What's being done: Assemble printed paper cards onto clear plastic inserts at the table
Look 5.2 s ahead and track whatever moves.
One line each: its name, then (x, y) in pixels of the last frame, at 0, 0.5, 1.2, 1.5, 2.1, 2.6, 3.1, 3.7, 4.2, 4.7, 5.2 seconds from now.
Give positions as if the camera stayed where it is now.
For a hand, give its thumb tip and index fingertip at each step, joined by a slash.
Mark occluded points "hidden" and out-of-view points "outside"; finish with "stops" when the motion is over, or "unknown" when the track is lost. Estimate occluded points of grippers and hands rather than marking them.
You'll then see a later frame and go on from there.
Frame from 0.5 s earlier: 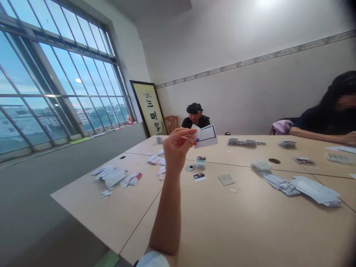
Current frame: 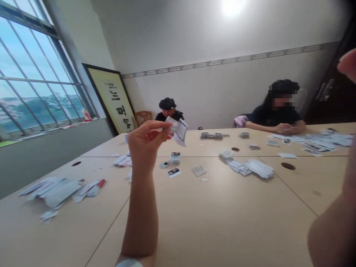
black printed sticker label: (173, 125) (185, 128) (193, 134) (189, 133) (176, 124) (187, 133) (192, 139) (207, 142) (211, 141) (213, 142) (225, 131)
white sticker backing paper: (180, 132) (189, 135) (201, 140) (201, 140) (218, 136) (256, 166) (256, 166) hidden hidden hidden hidden
left hand: (171, 129)/(170, 125) (181, 132)/(181, 129) (187, 134)/(188, 131) (182, 132)/(183, 129) (173, 128)/(173, 121) (185, 136)/(187, 132) (189, 141)/(193, 139) (201, 143)/(205, 144) (207, 148)/(210, 148) (212, 151)/(215, 148) (209, 158)/(209, 153)

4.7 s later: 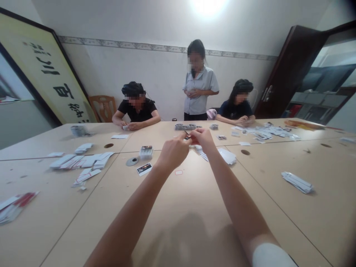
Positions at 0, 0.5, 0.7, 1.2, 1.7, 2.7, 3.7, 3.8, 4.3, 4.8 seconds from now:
black printed sticker label: (187, 136) (200, 124) (203, 122) (202, 120) (205, 120) (195, 124) (195, 121) (196, 121) (203, 123) (203, 119)
clear plastic lure case: (173, 164) (173, 164) (174, 164) (175, 163) (174, 145) (173, 131) (175, 130) (176, 131) (178, 135) (178, 136)
left hand: (187, 146)/(190, 142) (183, 152)/(183, 147) (175, 166)/(170, 160) (176, 171)/(170, 165) (173, 154)/(173, 140) (172, 137)/(175, 124) (178, 133)/(182, 126) (181, 135)/(183, 127) (183, 135)/(187, 130) (179, 137)/(181, 132)
right hand: (190, 134)/(192, 135) (203, 122)/(207, 126) (207, 119)/(212, 123) (203, 118)/(205, 115) (204, 117)/(208, 119) (195, 121)/(199, 120) (185, 125)/(197, 117) (186, 126)/(199, 117) (186, 127)/(211, 117) (183, 128)/(214, 114)

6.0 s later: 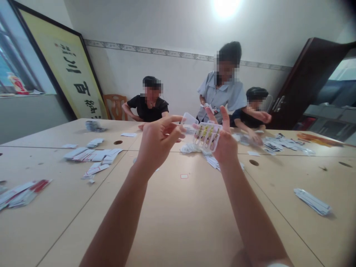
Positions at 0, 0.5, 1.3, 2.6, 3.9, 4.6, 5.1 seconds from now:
black printed sticker label: (212, 111) (217, 118) (221, 120) (219, 126) (209, 137) (210, 135) (217, 132)
clear plastic lure case: (205, 136) (197, 136) (200, 135) (185, 130) (198, 131) (199, 133) (197, 136)
left hand: (183, 128)/(188, 122) (203, 137)/(200, 127) (202, 133)/(205, 132) (189, 129)/(184, 120) (206, 140)/(199, 136) (205, 136)/(200, 133) (199, 134)/(194, 117)
right hand: (219, 129)/(221, 106) (205, 130)/(223, 109) (205, 129)/(230, 110) (220, 123)/(222, 117) (203, 136)/(201, 132) (210, 133)/(214, 134) (217, 128)/(221, 129)

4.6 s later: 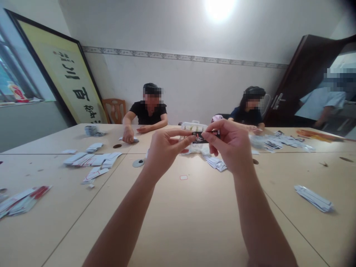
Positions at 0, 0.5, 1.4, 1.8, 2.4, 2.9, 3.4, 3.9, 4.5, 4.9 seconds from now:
clear plastic lure case: (193, 135) (191, 138) (202, 142) (202, 143) stops
left hand: (198, 138)/(195, 135) (193, 136)/(188, 119) (192, 129)/(200, 126) (192, 128)/(198, 130) (196, 130)/(196, 131) (196, 129)/(197, 132) (194, 127)/(197, 130) (198, 131)/(194, 127) (198, 132)/(191, 133) (198, 132)/(191, 134)
right hand: (203, 134)/(207, 135) (210, 129)/(214, 130) (209, 131)/(209, 133) (207, 132)/(208, 134) stops

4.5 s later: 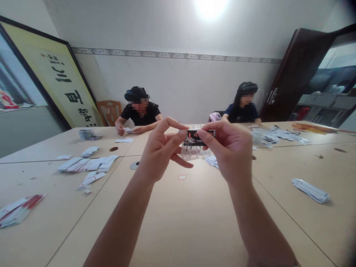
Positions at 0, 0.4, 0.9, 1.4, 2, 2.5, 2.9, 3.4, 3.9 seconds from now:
right hand: (200, 132)/(199, 134) (201, 132)/(200, 134) (201, 132)/(201, 136) (202, 133)/(202, 136) (201, 132)/(202, 136) (200, 132)/(202, 134) (199, 131)/(202, 134) (198, 131)/(208, 134) (200, 128)/(212, 130)

